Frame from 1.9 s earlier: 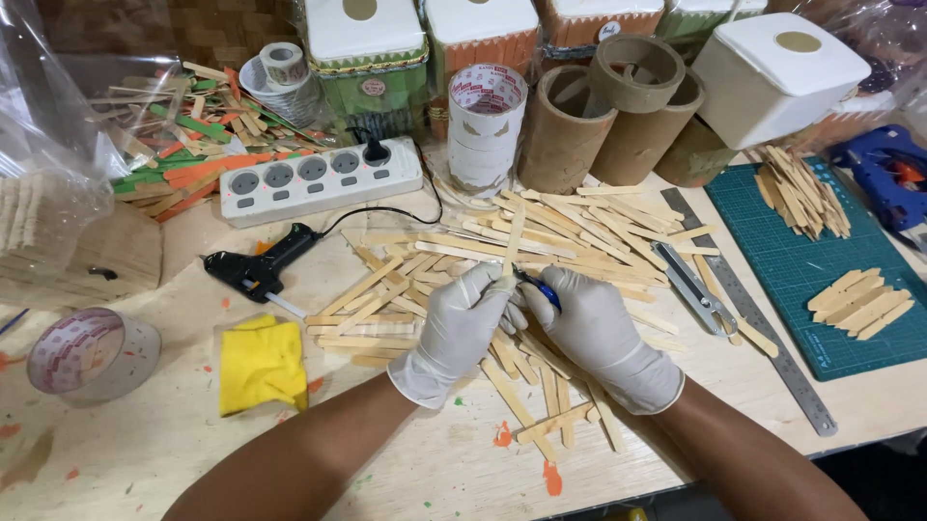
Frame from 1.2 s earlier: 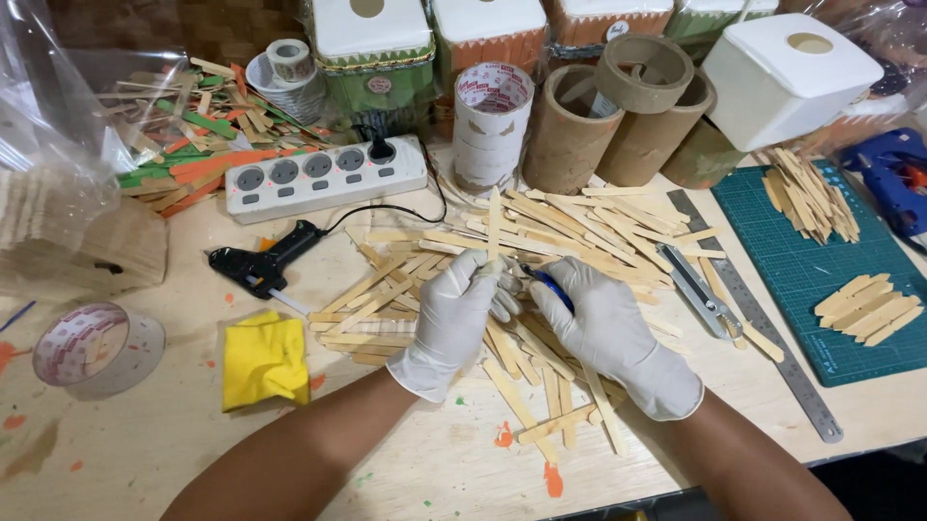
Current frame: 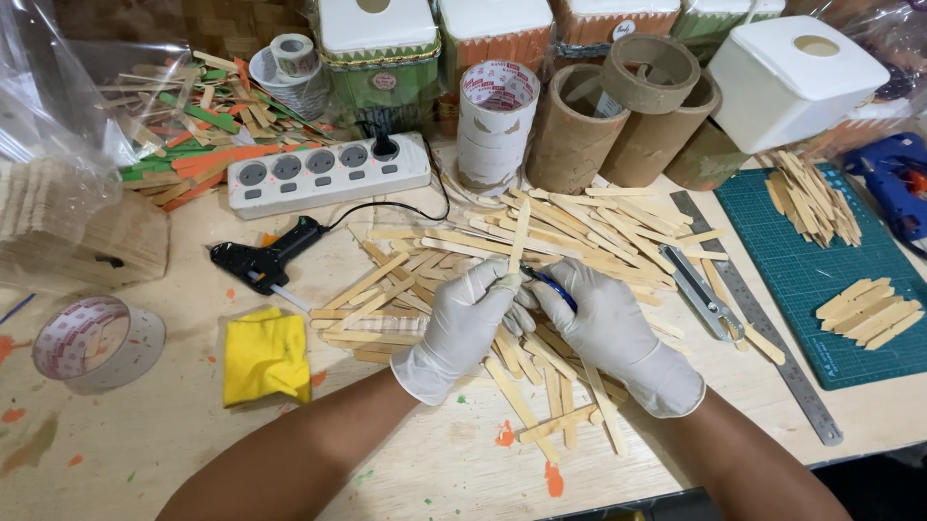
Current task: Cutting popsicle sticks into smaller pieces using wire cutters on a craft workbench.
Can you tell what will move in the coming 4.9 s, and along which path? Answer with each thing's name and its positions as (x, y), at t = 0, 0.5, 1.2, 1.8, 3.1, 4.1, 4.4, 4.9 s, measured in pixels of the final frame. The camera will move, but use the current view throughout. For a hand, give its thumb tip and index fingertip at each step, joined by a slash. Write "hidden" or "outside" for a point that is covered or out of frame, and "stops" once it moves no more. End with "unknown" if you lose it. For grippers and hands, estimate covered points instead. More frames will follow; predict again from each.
left hand: (524, 280)/(531, 277) (527, 281)/(531, 274) (522, 283)/(530, 284) (506, 267)/(515, 269) (517, 263)/(512, 255) (524, 275)/(520, 262) stops
right hand: (533, 284)/(537, 280) (535, 286)/(540, 280) (542, 288)/(555, 292) (547, 282)/(555, 265) (536, 285)/(541, 279) (538, 283)/(543, 281) stops

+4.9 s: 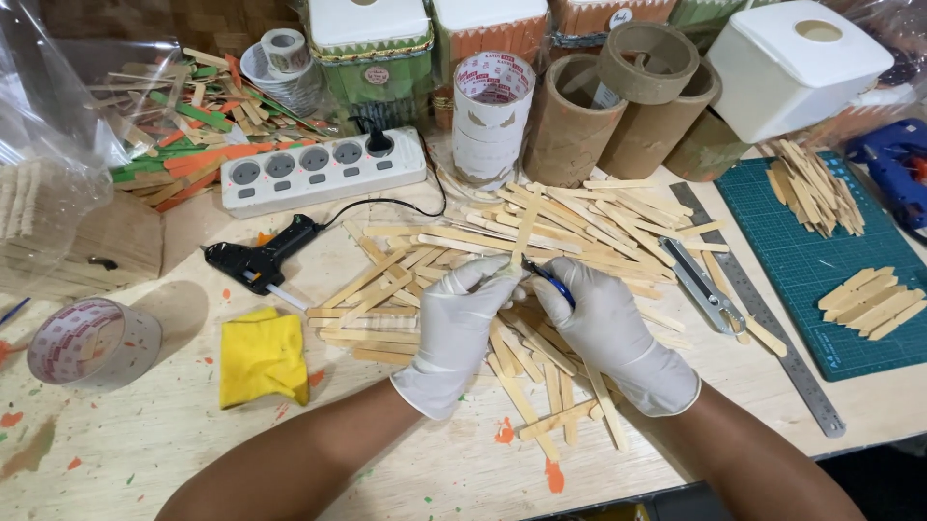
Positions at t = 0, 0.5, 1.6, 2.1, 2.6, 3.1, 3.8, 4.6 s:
wooden popsicle stick: (520, 249) (522, 253) (517, 244) (519, 247) (518, 246) (522, 251) (494, 239) (484, 243)
blue-handled wire cutters: (553, 282) (556, 287) (552, 281) (553, 279) (554, 280) (557, 285) (534, 289) (574, 267)
left hand: (525, 271)/(519, 256) (527, 277)/(521, 262) (517, 271)/(514, 257) (521, 270)/(520, 264) (522, 271)/(518, 269) (529, 277)/(525, 273) (498, 257)/(497, 248) (497, 263)/(494, 266)
right hand: (539, 283)/(544, 281) (540, 285)/(551, 287) (540, 279)/(541, 278) (542, 282)/(542, 277) (542, 283)/(544, 277) (546, 285)/(553, 288) (525, 301)/(535, 273) (650, 276)/(682, 258)

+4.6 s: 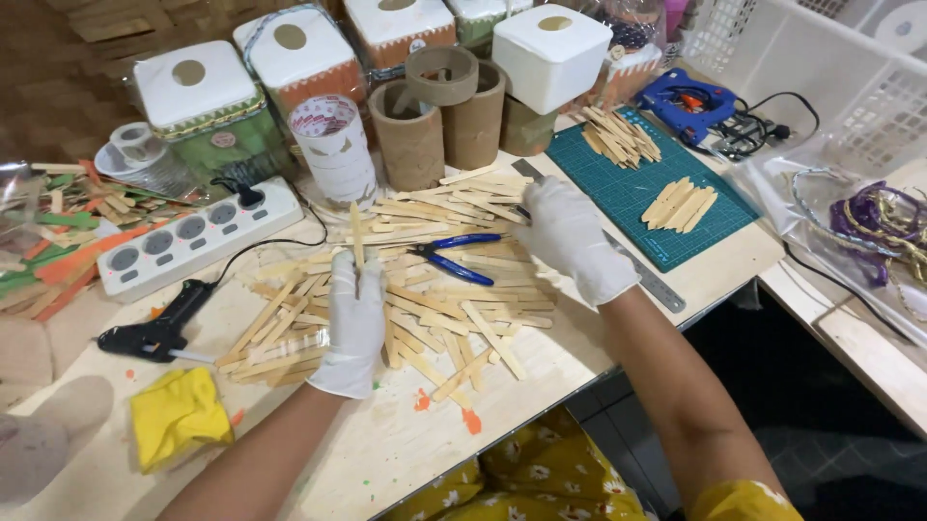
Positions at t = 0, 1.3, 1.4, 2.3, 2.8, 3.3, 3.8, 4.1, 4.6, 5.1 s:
wooden popsicle stick: (358, 246) (371, 259) (369, 257) (370, 259) (366, 256) (367, 259) (368, 258) (366, 255) (378, 257) (374, 264)
silver utility knife: (527, 211) (424, 232) (422, 228) (433, 231) (411, 239) (422, 241) (423, 242) (440, 268) (429, 269) (435, 278)
left hand: (374, 259)/(374, 263) (372, 277)/(393, 273) (367, 275)/(394, 272) (368, 277)/(394, 276) (364, 276)/(391, 276) (365, 275)/(392, 278) (367, 274)/(392, 276) (367, 276)/(390, 281) (389, 276)/(392, 264) (400, 286)/(395, 282)
right hand: (512, 236)/(532, 214) (438, 246)/(417, 237) (448, 263)/(426, 245) (447, 255)/(430, 245) (430, 267)/(406, 246) (434, 264)/(425, 254) (440, 267)/(431, 264) (455, 289)/(448, 262) (451, 278)/(433, 255) (456, 281)/(430, 261)

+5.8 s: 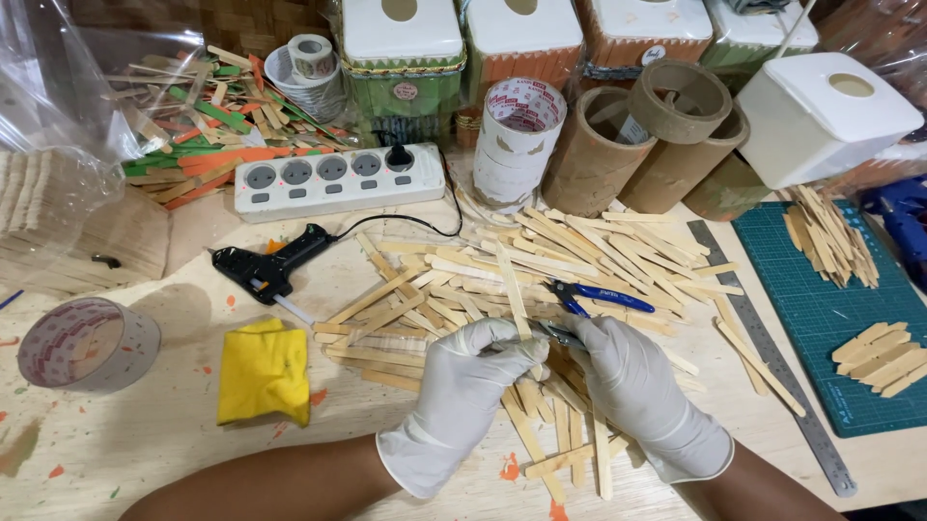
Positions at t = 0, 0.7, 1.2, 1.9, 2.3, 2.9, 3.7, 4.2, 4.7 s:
wooden popsicle stick: (519, 311) (524, 315) (524, 316) (528, 311) (527, 319) (526, 322) (527, 325) stops
left hand: (545, 345)/(540, 340) (550, 354)/(547, 351) (554, 359)/(553, 353) (549, 351)/(543, 350) (550, 351)/(540, 360) (557, 359)/(551, 362) (559, 364)/(549, 365) (557, 360)/(550, 369) (531, 339)/(553, 360)
right hand: (582, 339)/(570, 314) (601, 347)/(573, 322) (537, 389)/(575, 326) (619, 344)/(590, 325) (609, 344)/(578, 329) (610, 342)/(586, 326) (611, 345)/(584, 330) (597, 356)/(572, 330) (584, 354)/(565, 335)

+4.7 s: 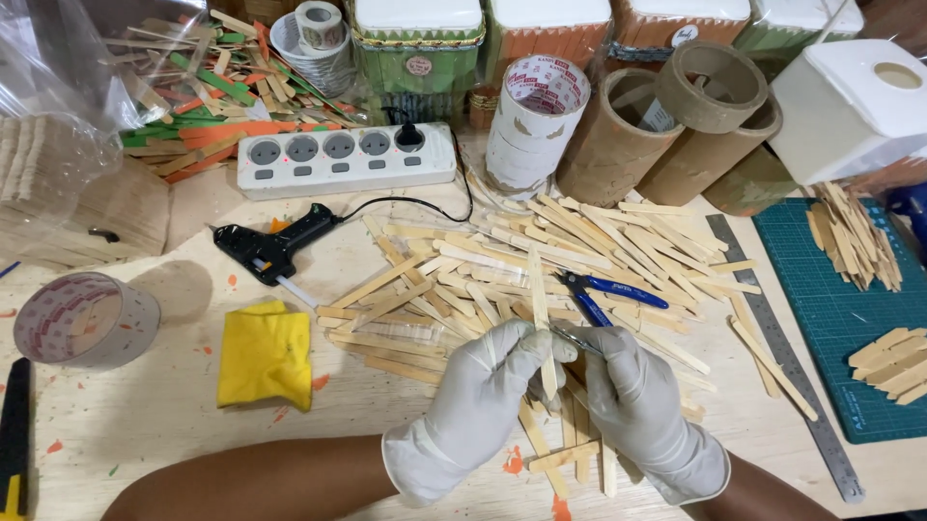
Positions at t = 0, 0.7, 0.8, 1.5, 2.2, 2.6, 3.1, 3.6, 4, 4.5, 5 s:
wooden popsicle stick: (542, 324) (544, 329) (544, 330) (546, 334) (545, 333) (547, 336) (549, 347) (551, 349) (570, 352) (559, 329) (557, 339)
silver utility knife: (577, 342) (575, 353) (574, 352) (579, 359) (587, 365) (581, 368) (578, 375) (587, 370) (609, 381) (649, 379) (628, 340)
left hand: (547, 335)/(568, 357) (554, 347)/(564, 371) (555, 350)/(567, 371) (557, 354)/(551, 400) (556, 355)/(547, 391) (556, 357)/(558, 381) (563, 373)/(560, 403) (561, 371)/(574, 388) (582, 385)/(565, 408) (570, 357)/(560, 381) (562, 358)/(531, 386)
right hand: (597, 350)/(579, 330) (533, 404)/(578, 335) (533, 403)/(578, 336) (532, 416)/(573, 344) (529, 404)/(586, 345) (598, 376)/(591, 348) (604, 391)/(582, 348) (599, 384)/(583, 357) (606, 381)/(593, 379) (616, 369)/(623, 368) (574, 346)/(577, 344)

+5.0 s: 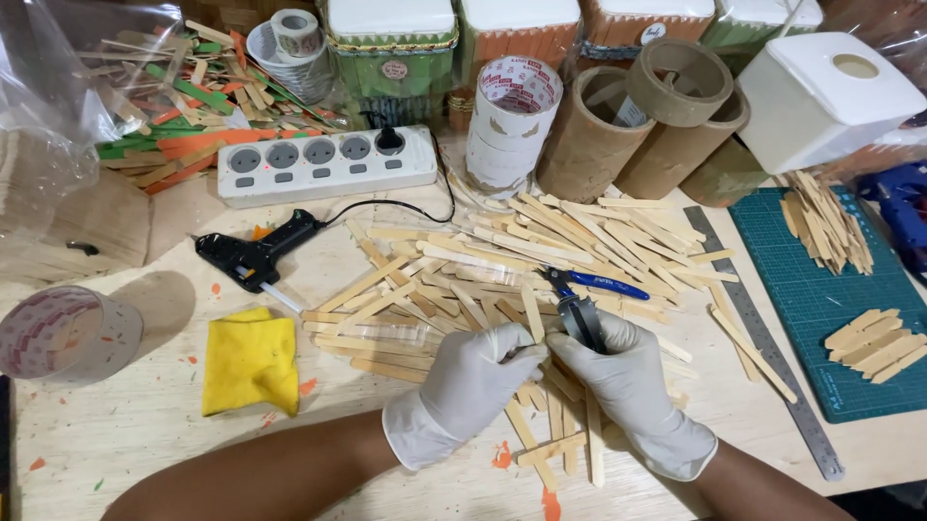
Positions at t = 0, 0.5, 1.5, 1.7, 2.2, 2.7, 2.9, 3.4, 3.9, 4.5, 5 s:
wooden popsicle stick: (537, 333) (534, 335) (501, 290) (507, 290) (505, 285) (500, 274) (495, 273) (506, 278) (498, 275) (516, 294) (522, 296)
blue-handled wire cutters: (582, 288) (582, 288) (582, 288) (582, 288) (575, 295) (575, 293) (579, 296) (585, 302) (567, 303) (552, 285) (557, 288)
silver utility knife: (581, 323) (581, 338) (694, 243) (624, 261) (621, 290) stops
left hand: (543, 352)/(513, 381) (530, 356)/(495, 375) (515, 319)/(518, 329) (516, 323)/(524, 332) (515, 314)/(513, 333) (505, 301)/(511, 301) (500, 303)/(509, 298) (508, 310)/(514, 312) (512, 301)/(509, 317) (514, 325)/(509, 335) (519, 325)/(515, 330)
right hand: (554, 340)/(557, 337) (546, 344)/(551, 335) (656, 265)/(651, 237) (634, 269)/(622, 237) (561, 337)/(575, 261) (584, 331)/(600, 276) (578, 326)/(602, 278) (604, 310)/(563, 296) (554, 315)/(560, 281) (527, 303)/(530, 307) (530, 303)/(534, 308)

